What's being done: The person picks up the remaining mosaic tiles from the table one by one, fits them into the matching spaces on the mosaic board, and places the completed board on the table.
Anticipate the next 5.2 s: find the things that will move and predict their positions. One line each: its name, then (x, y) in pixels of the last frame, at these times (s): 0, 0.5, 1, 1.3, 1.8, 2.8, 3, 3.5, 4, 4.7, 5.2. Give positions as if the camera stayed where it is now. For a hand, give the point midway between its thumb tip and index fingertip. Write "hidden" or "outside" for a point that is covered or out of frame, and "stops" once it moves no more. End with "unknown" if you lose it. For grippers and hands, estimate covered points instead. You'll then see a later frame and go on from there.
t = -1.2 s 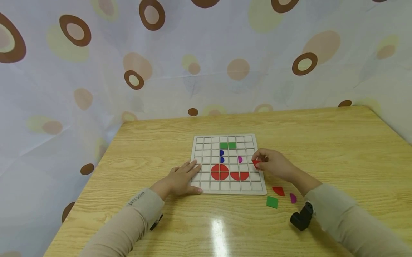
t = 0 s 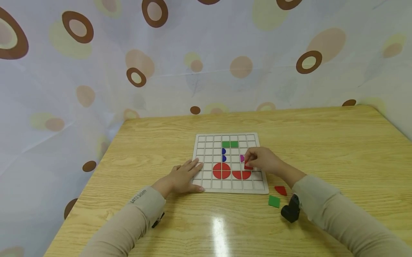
right hand: (249, 162) (248, 161) (246, 161) (247, 162) (247, 163) (251, 162) (255, 163) (262, 167) (270, 174) (281, 186) (283, 189)

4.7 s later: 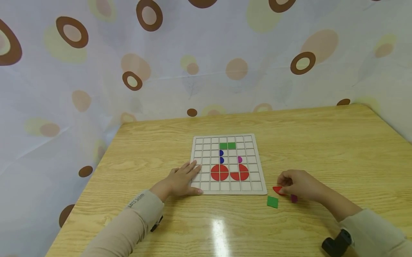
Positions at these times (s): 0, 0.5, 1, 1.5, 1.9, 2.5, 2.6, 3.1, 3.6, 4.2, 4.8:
red quarter-circle tile: (278, 190) (278, 191) (278, 191) (274, 186) (267, 181) (259, 175) (256, 175) (247, 170) (242, 168) (236, 167) (234, 168)
right hand: (279, 186) (281, 189) (281, 188) (277, 183) (271, 178) (261, 172) (258, 171) (249, 166) (245, 164) (240, 162) (238, 164)

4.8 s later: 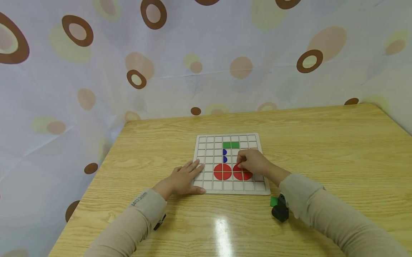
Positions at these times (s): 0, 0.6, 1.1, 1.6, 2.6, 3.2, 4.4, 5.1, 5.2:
right hand: (242, 164) (241, 164) (241, 163) (243, 165) (271, 174) (297, 189) (295, 197) (295, 192) (293, 190)

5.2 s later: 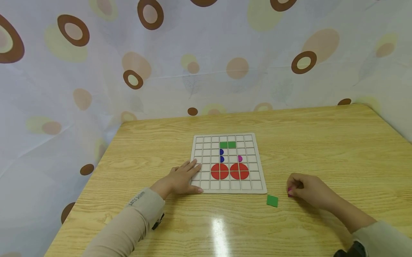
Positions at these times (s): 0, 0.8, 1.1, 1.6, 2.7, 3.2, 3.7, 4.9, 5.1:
magenta semicircle tile: (290, 191) (272, 169) (264, 162) (254, 155) (240, 150) stops
right hand: (289, 188) (273, 167) (265, 159) (256, 152) (243, 147) (243, 149) (243, 150) (245, 149) (247, 149)

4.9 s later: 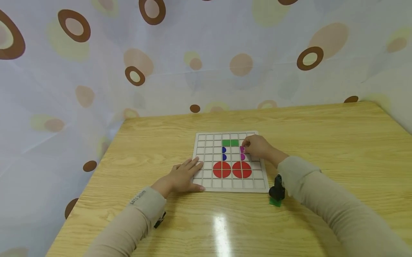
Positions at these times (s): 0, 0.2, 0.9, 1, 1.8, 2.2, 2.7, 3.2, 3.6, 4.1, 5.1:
green square tile: (276, 201) (276, 201) (276, 201) (276, 201) (276, 201) (275, 201) (275, 201) (275, 201) (275, 201) (274, 197) (261, 163)
right hand: (248, 148) (250, 147) (259, 159) (261, 163) (275, 190) (274, 194) (275, 198) (275, 199) (275, 197) (273, 191) (263, 159)

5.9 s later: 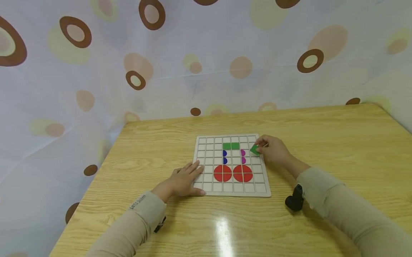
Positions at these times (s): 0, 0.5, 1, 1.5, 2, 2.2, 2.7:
green square tile: (256, 149) (252, 145) (247, 144) (245, 144) stops
right hand: (259, 146) (255, 142) (251, 141) (249, 141) stops

